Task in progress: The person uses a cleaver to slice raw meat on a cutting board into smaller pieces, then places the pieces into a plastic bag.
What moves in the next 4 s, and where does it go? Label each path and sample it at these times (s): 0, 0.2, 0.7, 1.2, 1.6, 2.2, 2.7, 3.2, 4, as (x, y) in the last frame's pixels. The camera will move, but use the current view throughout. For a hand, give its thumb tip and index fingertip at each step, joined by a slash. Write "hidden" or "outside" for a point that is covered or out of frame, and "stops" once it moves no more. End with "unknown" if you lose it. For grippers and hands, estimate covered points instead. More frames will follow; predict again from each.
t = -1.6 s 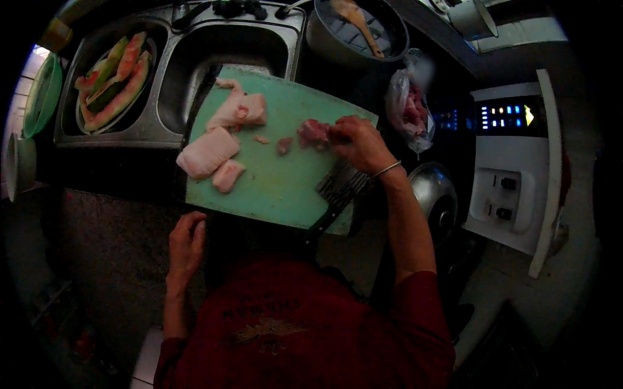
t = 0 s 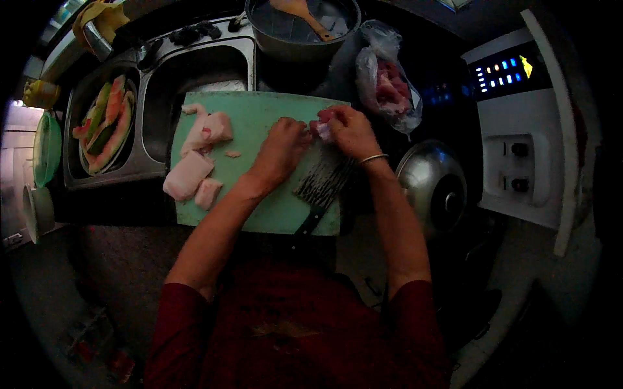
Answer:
cleaver with black handle: (322, 184) (322, 184) (322, 184) (322, 184) (322, 184) (329, 170) (377, 158) (290, 143) (271, 198)
small chunk of pork fat: (207, 193) (207, 193) (207, 193) (207, 193) (207, 193) (211, 191) (225, 183) (246, 185) (247, 180)
clump of red meat pieces: (320, 127) (317, 124) (281, 126) (281, 131) stops
left hand: (303, 144)/(305, 126) (290, 139)/(295, 118) (276, 168)/(280, 150) (217, 218)/(217, 207) (177, 208)/(173, 198) (214, 200)/(205, 182) (222, 188)/(219, 173) (246, 196)/(239, 176) (249, 194)/(249, 179)
right hand: (329, 118)/(324, 112) (322, 114)/(316, 110) (287, 136)/(284, 125) (266, 155)/(263, 150) (296, 150)/(295, 142) (321, 209)/(351, 184) (378, 200)/(387, 190) (333, 186)/(332, 175) (330, 223)/(325, 211)

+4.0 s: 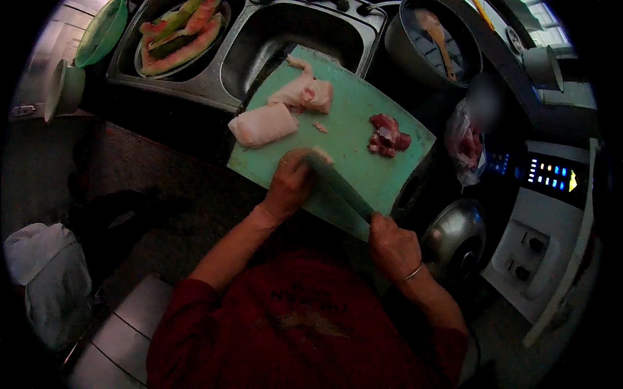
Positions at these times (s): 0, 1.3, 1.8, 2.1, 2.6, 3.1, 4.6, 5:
cleaver with black handle: (339, 187) (316, 152) (338, 183) (319, 163) (332, 176) (337, 186) (331, 191) (336, 193)
left hand: (314, 172)/(324, 159) (319, 183)/(321, 171) (316, 179)/(318, 163) (319, 180)/(320, 168) (316, 179)/(314, 169) (314, 175)/(317, 162) (311, 180)/(312, 166) (312, 181)/(311, 167)
right hand: (376, 232)/(377, 220) (360, 201)/(360, 194) (376, 223)/(377, 218) (364, 212)/(363, 204) (367, 216)/(368, 209) (375, 220)/(377, 215) (367, 230)/(368, 225) (367, 225)/(368, 221)

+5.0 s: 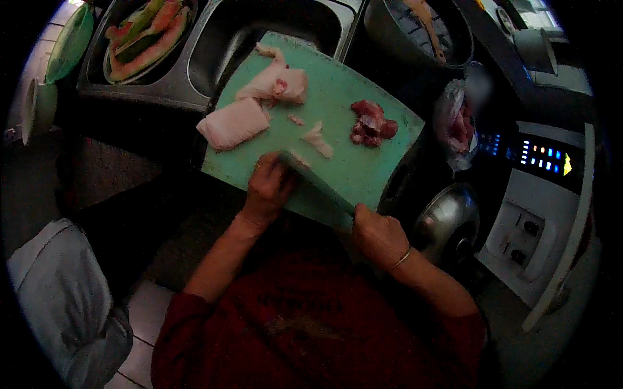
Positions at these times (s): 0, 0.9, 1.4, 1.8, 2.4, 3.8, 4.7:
cleaver with black handle: (319, 189) (317, 191) (316, 184) (322, 187) (314, 193) (303, 170) (294, 169)
left hand: (293, 177)/(291, 162) (288, 180)/(285, 166) (291, 180)/(289, 170) (293, 179)/(289, 170) (279, 186)/(287, 175) (278, 176)/(285, 168) (274, 176)/(281, 166)
right hand: (356, 219)/(356, 215) (357, 229)/(359, 223) (353, 222)/(354, 215) (357, 226)/(359, 219) (356, 226)/(358, 222) (350, 211)/(352, 204) (343, 206)/(342, 197)

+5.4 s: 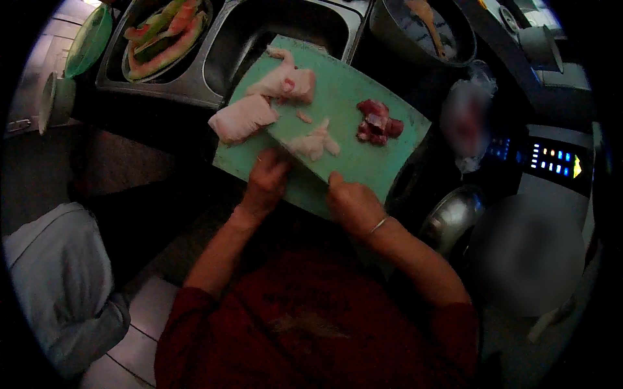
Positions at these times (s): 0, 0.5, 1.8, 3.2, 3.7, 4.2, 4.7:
cleaver with black handle: (296, 159) (318, 180) (299, 142) (331, 167) (328, 165) (310, 148) (337, 156)
left hand: (284, 169)/(290, 163) (286, 169)/(290, 163) (294, 165)/(304, 158) (295, 159)/(302, 156) (294, 162)/(303, 158) (294, 161)/(302, 157) (304, 158)/(311, 148)
right hand: (335, 196)/(339, 189) (360, 215)/(364, 211) (334, 191)/(339, 186) (359, 210)/(366, 204) (357, 209)/(365, 205) (336, 197)/(342, 191) (357, 201)/(362, 193)

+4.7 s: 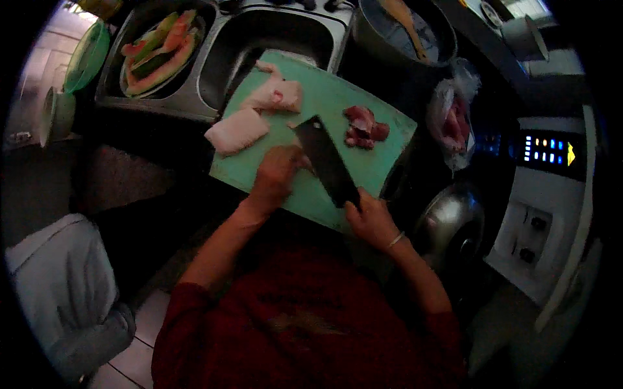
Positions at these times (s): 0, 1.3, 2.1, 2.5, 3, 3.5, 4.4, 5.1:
cleaver with black handle: (326, 161) (318, 174) (325, 167) (325, 167) (323, 169) (321, 171) (301, 174) (282, 162)
rectangular slab of pork fat: (237, 131) (245, 134) (268, 163) (268, 163) (271, 164) (273, 157) (270, 170) (264, 176)
left hand: (295, 165)/(300, 155) (246, 140)/(228, 121) (271, 189)/(270, 179) (263, 183)/(261, 177) (271, 164)/(268, 153) (286, 162)/(281, 155) (271, 162)/(270, 154) (263, 165)/(261, 157)
right hand: (347, 203)/(353, 196) (340, 212)/(344, 207) (343, 210)/(350, 205) (343, 209)/(349, 203) (341, 211)/(346, 204) (337, 214)/(343, 209) (328, 219)/(337, 213) (304, 207)/(312, 203)

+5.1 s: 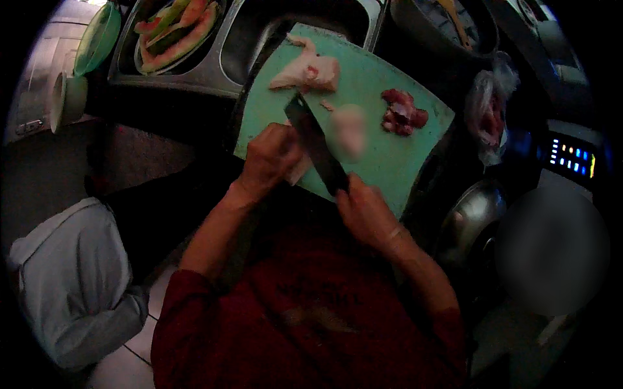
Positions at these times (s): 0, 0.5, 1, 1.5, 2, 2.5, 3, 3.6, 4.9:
cleaver with black handle: (315, 142) (327, 145) (323, 145) (365, 123) (370, 129) (376, 124) (383, 122) (378, 122) (373, 124)
rectangular slab of pork fat: (295, 156) (292, 144) (293, 152) (298, 141) stops
left hand: (294, 144)/(293, 135) (282, 140)/(282, 133) (292, 140)/(290, 130) (299, 137)/(296, 129) (283, 114)/(277, 87) (197, 67)/(179, 60) (190, 60)/(174, 54) (188, 66)/(172, 61) (188, 76)/(170, 67)
right hand: (336, 191)/(344, 187) (351, 195)/(362, 192) (351, 188)/(362, 185) (372, 170)/(375, 177) (371, 166)/(373, 173) (374, 163)/(378, 170) (381, 161)/(384, 165) (378, 161)/(380, 164) (373, 163)/(377, 171)

